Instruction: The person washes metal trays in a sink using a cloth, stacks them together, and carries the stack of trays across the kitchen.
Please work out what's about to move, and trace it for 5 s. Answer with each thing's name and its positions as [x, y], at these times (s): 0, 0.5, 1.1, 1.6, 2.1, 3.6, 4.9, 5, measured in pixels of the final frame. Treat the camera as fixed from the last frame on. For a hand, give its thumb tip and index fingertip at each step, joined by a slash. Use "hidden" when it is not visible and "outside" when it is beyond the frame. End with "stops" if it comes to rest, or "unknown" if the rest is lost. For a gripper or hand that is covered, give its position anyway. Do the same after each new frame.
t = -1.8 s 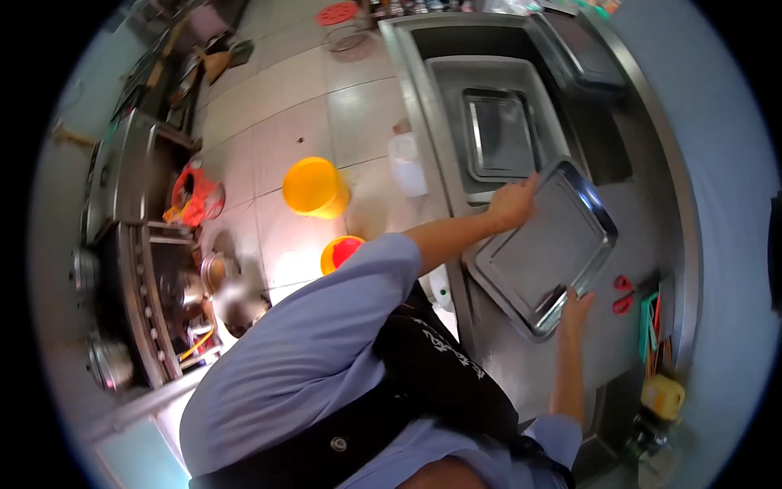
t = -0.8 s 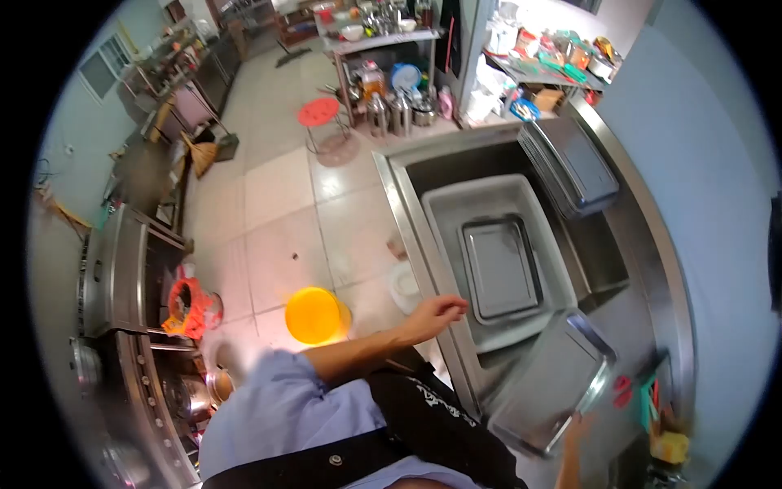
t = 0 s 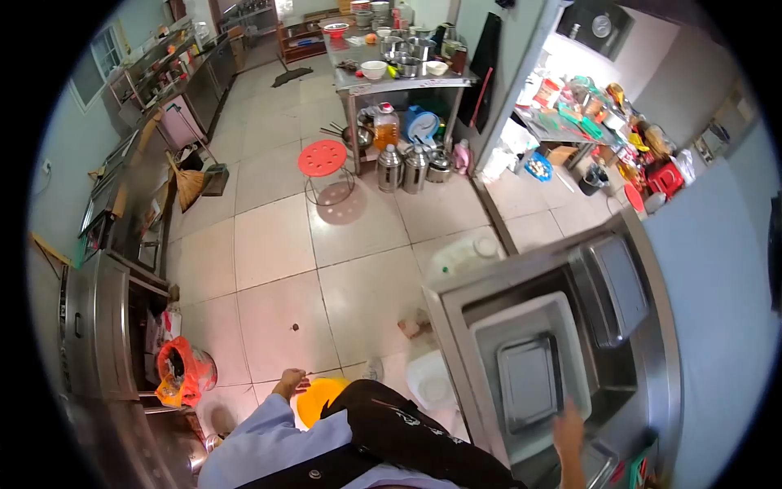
left hand: [304, 371]/[304, 373] [264, 412]/[267, 414] [225, 264]/[230, 269] [261, 72]/[272, 68] [270, 32]/[275, 36] [222, 106]/[223, 107] [215, 58]/[216, 59] [212, 58]/[213, 58]
right hand: [558, 420]/[569, 400] [461, 279]/[454, 254] [422, 250]/[428, 256] [364, 162]/[371, 165] [301, 93]/[303, 95] [276, 64]/[278, 67] [252, 44]/[252, 45] [247, 45]/[247, 47]

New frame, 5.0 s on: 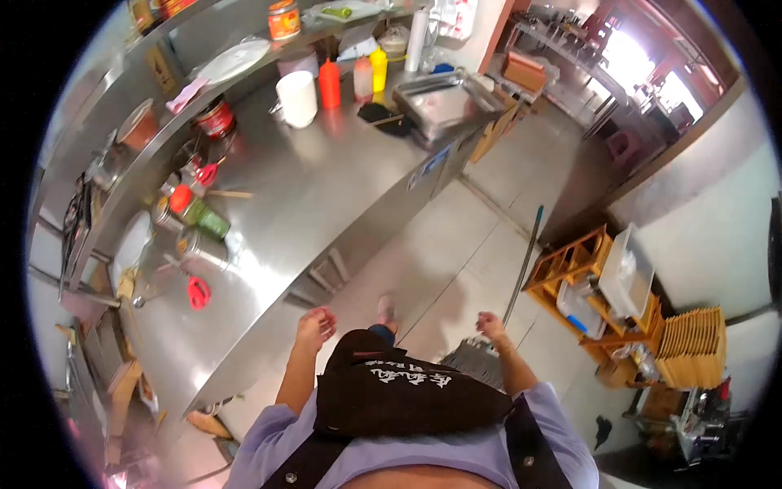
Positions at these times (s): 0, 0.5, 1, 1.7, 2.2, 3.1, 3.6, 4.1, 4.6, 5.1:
stack of rectangular metal trays: [447, 104] [447, 104] [445, 105] [457, 112] [419, 270] outside outside outside outside hidden
left hand: [322, 312]/[326, 309] [383, 159]/[386, 161] [423, 118]/[404, 123] [440, 122]/[407, 109] [432, 332]/[387, 341] outside outside outside outside unknown
right hand: [479, 317]/[477, 313] [505, 186]/[503, 183] [478, 94]/[482, 91] [492, 101]/[492, 99] [439, 204]/[431, 198] [278, 481]/[265, 477] outside outside outside unknown

